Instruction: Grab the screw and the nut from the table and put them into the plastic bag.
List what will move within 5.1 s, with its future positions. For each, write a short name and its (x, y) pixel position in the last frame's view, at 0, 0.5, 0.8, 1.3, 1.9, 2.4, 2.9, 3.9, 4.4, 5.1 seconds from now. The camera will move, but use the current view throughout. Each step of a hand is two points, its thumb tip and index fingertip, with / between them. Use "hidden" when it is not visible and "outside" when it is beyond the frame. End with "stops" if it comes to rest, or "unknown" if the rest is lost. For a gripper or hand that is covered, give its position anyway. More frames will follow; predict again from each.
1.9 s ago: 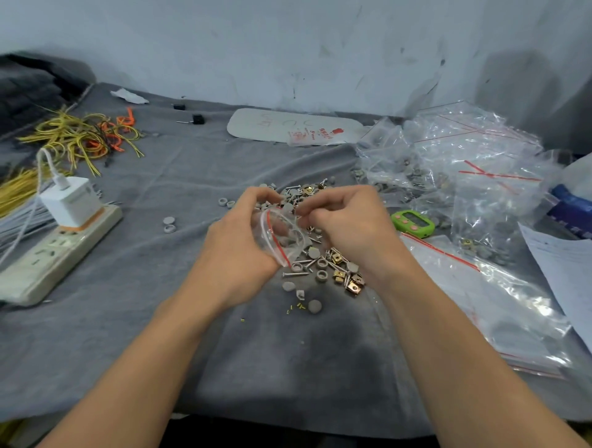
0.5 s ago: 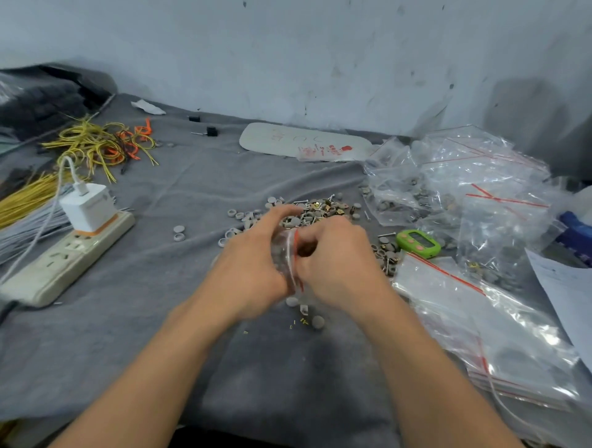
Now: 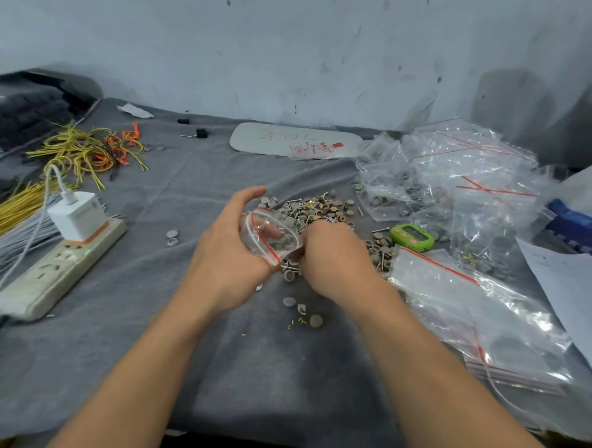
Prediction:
clear zip bag with red seal: (269, 236) (269, 235) (277, 246) (275, 237) (270, 232) (274, 235) (274, 237) (282, 250) (274, 230) (275, 235)
left hand: (297, 256)/(275, 190) (280, 254)/(270, 189) (297, 264)/(291, 192) (298, 255)/(280, 184) (291, 249)/(271, 181) (284, 254)/(274, 182) (285, 257)/(275, 185) (298, 270)/(295, 196) (284, 253)/(271, 184) (289, 255)/(273, 185)
right hand: (307, 256)/(301, 257) (314, 270)/(305, 261) (278, 241)/(270, 247) (317, 221)/(301, 214) (311, 276)/(306, 273) (308, 276)/(312, 274) (313, 288)/(303, 276) (286, 243)/(276, 234) (356, 306)/(360, 297) (361, 288)/(344, 293)

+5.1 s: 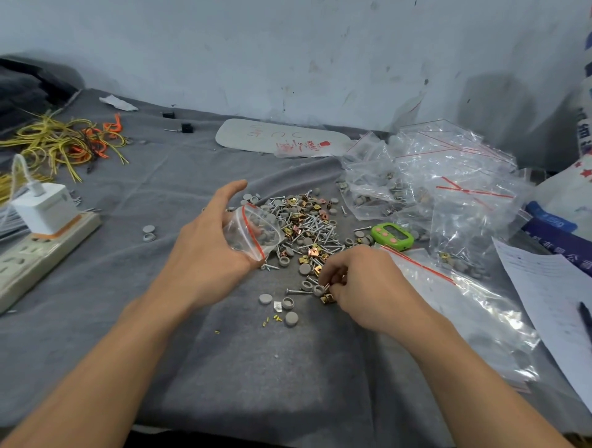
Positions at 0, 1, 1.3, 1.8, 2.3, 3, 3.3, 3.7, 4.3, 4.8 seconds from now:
clear zip bag with red seal: (251, 232) (251, 234) (252, 233) (253, 232) (251, 233) (262, 244) (259, 239) (257, 236) (253, 229) (181, 195)
left hand: (266, 252)/(249, 181) (266, 249)/(249, 181) (265, 251)/(249, 180) (266, 251)/(250, 181) (272, 251)/(251, 180) (276, 260)/(269, 190) (275, 256)/(261, 187) (283, 259)/(263, 183) (273, 246)/(247, 178) (189, 170)/(146, 146)
right hand: (338, 286)/(321, 290) (340, 242)/(331, 255) (322, 232)/(318, 255) (318, 239)/(321, 249) (312, 256)/(309, 251) (270, 231)/(277, 251) (278, 220)/(271, 221) (291, 224)/(288, 216) (337, 227)/(331, 229) (368, 255)/(355, 255)

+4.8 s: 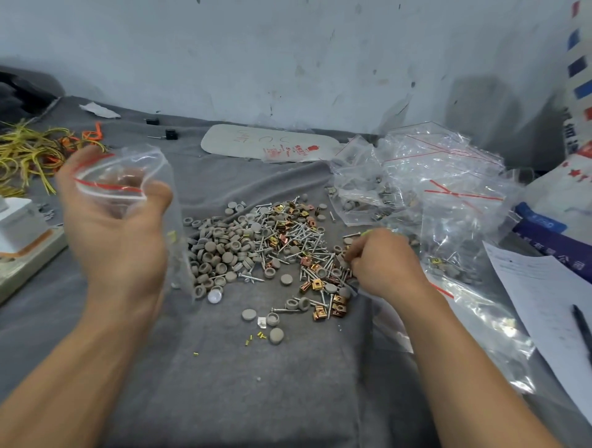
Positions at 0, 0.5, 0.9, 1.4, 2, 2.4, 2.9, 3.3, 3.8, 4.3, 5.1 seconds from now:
clear zip bag with red seal: (153, 208) (227, 247) (233, 246) (231, 243) (239, 239) (233, 232) (229, 233) (230, 234) (231, 242) (223, 236) (242, 237)
left hand: (159, 181)/(113, 156) (225, 257)/(219, 198) (231, 258)/(221, 198) (233, 258)/(221, 197) (267, 266)/(249, 192) (257, 257)/(234, 185) (255, 259)/(232, 185) (251, 262)/(233, 186) (260, 263)/(240, 191) (257, 257)/(238, 185) (259, 257)/(242, 188)
right hand: (357, 263)/(344, 263) (368, 277)/(358, 277) (343, 272)/(329, 265) (345, 246)/(347, 249) (294, 224)/(287, 227) (356, 234)/(350, 239) (349, 246)/(341, 247) (348, 248)/(342, 251) (285, 246)/(280, 227) (290, 226)/(281, 217) (369, 268)/(357, 263)

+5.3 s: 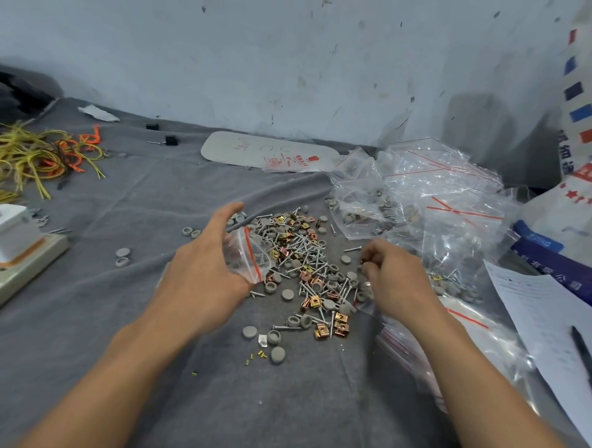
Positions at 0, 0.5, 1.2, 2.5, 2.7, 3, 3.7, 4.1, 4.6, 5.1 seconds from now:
clear zip bag with red seal: (244, 255) (232, 245) (206, 231) (183, 291) stops
small square brass nut: hidden hidden hidden hidden hidden (307, 268) (290, 264) (291, 249) (288, 259) (288, 265)
left hand: (258, 274)/(244, 200) (249, 261)/(232, 194) (231, 244)/(207, 182) (308, 292)/(303, 292) (316, 287)/(311, 298) (318, 271)/(303, 293) (290, 233)/(282, 278) (299, 258)/(296, 241) (292, 266)/(297, 261) (295, 267)/(290, 284)
right hand: (368, 265)/(360, 264) (320, 278)/(314, 274) (294, 247)/(278, 242) (305, 292)/(313, 289) (306, 288)/(317, 292) (305, 269)/(309, 280) (285, 255)/(296, 282) (292, 242)/(285, 257) (292, 264)/(287, 270) (294, 286)/(281, 264)

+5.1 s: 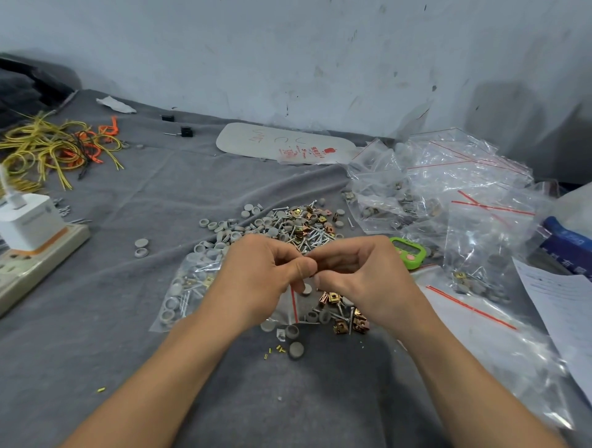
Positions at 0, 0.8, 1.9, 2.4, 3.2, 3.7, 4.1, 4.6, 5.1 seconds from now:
clear zip bag with red seal: (191, 289) (191, 289) (241, 241) (251, 245) (217, 245) (253, 274) (252, 281) (249, 294) (250, 290)
left hand: (315, 261)/(311, 279) (314, 250)/(303, 277) (233, 249)/(240, 211) (267, 257)/(266, 217) (221, 215)/(238, 214) (246, 192)/(282, 212) (225, 295)/(232, 240) (187, 287)/(207, 256) (214, 294)/(220, 259)
right hand: (314, 281)/(302, 258) (299, 287)/(307, 265) (292, 253)/(287, 241) (311, 242)/(316, 245) (298, 267)/(305, 271) (310, 259)/(303, 259) (304, 283)/(303, 293) (303, 292)/(313, 298) (296, 282)/(316, 290)

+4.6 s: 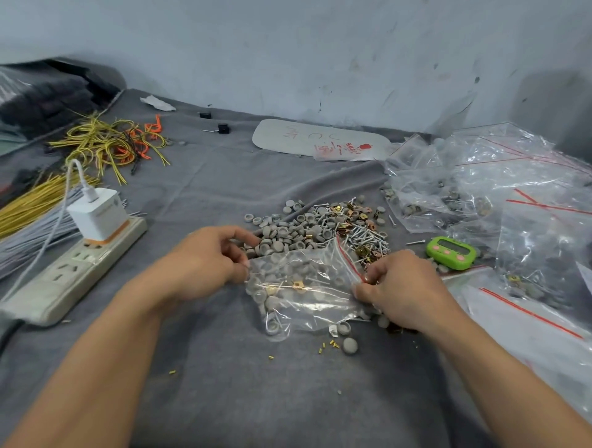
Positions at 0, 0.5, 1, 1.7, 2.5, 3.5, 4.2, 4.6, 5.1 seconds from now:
clear zip bag with red seal: (302, 288) (303, 284) (309, 287) (309, 287) (344, 265) (302, 294) (329, 255) (306, 233) (289, 238)
left hand: (239, 279)/(257, 251) (266, 287)/(270, 254) (248, 232)/(258, 237) (290, 242)/(302, 229) (343, 274)/(339, 200) (328, 241)/(320, 189) (360, 284)/(340, 201) (337, 248)/(313, 199) (318, 239)/(294, 195)
right hand: (350, 289)/(361, 295) (343, 279)/(364, 287) (383, 273)/(371, 251) (378, 281)/(361, 259) (362, 263)/(356, 255) (337, 257)/(329, 260) (335, 247)/(322, 239) (371, 201)/(362, 190) (372, 241)/(349, 233)

